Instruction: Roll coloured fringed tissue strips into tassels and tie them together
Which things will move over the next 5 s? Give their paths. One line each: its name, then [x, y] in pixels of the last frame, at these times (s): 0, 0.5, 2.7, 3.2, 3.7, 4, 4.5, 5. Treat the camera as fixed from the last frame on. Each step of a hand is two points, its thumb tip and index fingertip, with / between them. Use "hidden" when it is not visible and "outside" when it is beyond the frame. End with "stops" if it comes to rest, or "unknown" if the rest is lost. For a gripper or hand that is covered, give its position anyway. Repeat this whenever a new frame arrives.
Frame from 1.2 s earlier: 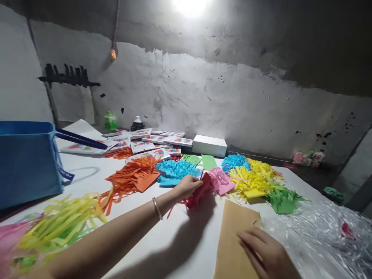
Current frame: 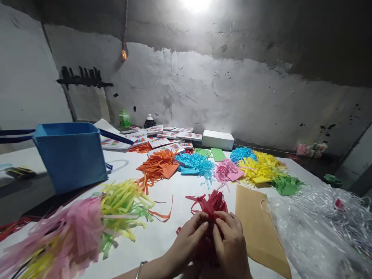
stack of red fringed tissue: [209, 221] [211, 225] [214, 170] stops
red fringed tissue tassel: hidden hidden [257, 253] outside outside outside outside outside
left hand: [212, 222]/[211, 223] [206, 226]/[209, 225] [255, 262]/[263, 237] outside/[233, 238] outside outside outside outside

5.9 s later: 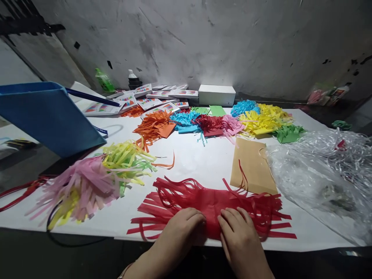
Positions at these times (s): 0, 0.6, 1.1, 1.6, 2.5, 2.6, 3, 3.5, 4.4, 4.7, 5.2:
left hand: [195, 228]/[205, 226] [197, 202]/[197, 212] [201, 191]/[198, 197] [210, 209]/[210, 210] [203, 211]/[202, 214] [199, 213]/[199, 212] [180, 205]/[192, 192] [200, 196]/[201, 202] [204, 209]/[202, 215] [199, 204]/[199, 206] [205, 207]/[206, 211]
right hand: [226, 225]/[216, 219] [228, 206]/[226, 215] [229, 197]/[226, 195] [219, 212]/[213, 210] [223, 219]/[212, 213] [223, 215]/[215, 215] [228, 214]/[221, 214] [233, 201]/[231, 207] [229, 210]/[223, 215] [230, 203]/[227, 207] [216, 207]/[212, 212]

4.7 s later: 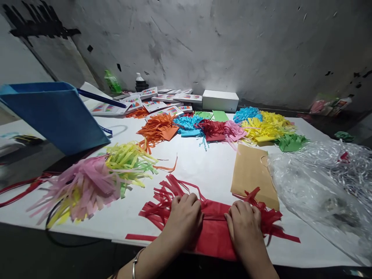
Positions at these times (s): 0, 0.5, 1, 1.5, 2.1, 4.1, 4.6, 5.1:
red fringed tissue tassel: [214, 216] [209, 217] [209, 217] [215, 222] [217, 220] hidden hidden [302, 270]
left hand: [198, 210]/[199, 212] [205, 213]/[205, 218] [205, 212]/[206, 218] [205, 216]/[205, 222] [213, 214]/[208, 220] [318, 230]/[316, 235] [301, 185]/[298, 185] [339, 265]/[316, 256]
right hand: [231, 210]/[227, 215] [216, 214]/[212, 219] [217, 216]/[211, 222] [232, 223]/[226, 227] [229, 224]/[221, 224] unknown

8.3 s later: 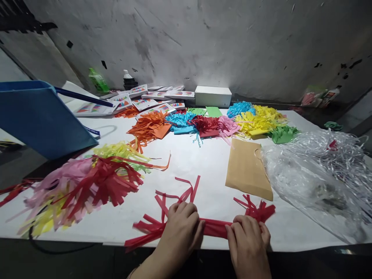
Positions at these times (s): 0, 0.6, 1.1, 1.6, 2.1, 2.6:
red fringed tissue tassel: [215, 228] [212, 238] [214, 237] [214, 232] [216, 242] [218, 242]
left hand: [199, 218]/[199, 227] [201, 232]/[199, 241] [199, 231]/[198, 236] [207, 233]/[210, 238] [208, 236]/[207, 245] [204, 236]/[205, 243]
right hand: [232, 227]/[230, 228] [227, 244]/[222, 246] [235, 244]/[228, 241] [234, 243]/[219, 233] [234, 243]/[228, 247] [235, 244]/[233, 245]

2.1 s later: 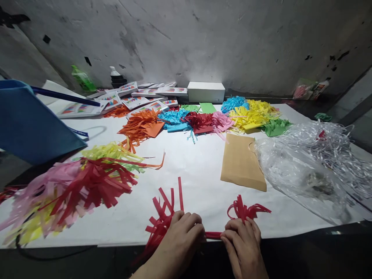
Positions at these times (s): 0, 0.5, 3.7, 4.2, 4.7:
red fringed tissue tassel: [213, 235] [214, 235] hidden hidden [267, 240]
left hand: [204, 230]/[203, 238] [201, 230]/[201, 236] [273, 164]/[273, 167] [275, 163]/[273, 166] [269, 218]/[260, 220]

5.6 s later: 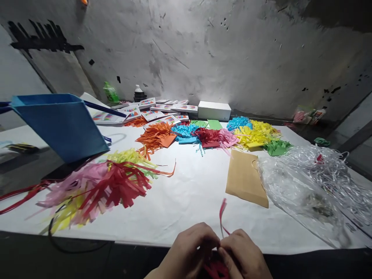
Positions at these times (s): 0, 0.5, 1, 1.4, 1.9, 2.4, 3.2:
red fringed tissue tassel: [216, 265] [216, 270] [217, 271] [218, 271] [217, 272] [216, 274] [219, 272]
left hand: [210, 243]/[218, 251] [213, 249]/[219, 251] [213, 248]/[222, 246] [211, 254]/[221, 248] [213, 252]/[221, 244] [216, 249]/[219, 245] [220, 249]/[218, 258]
right hand: [222, 248]/[220, 257] [223, 251]/[219, 260] [225, 251]/[221, 259] [225, 252]/[220, 260] [224, 254]/[220, 261] [226, 260]/[219, 254] [227, 258]/[221, 257]

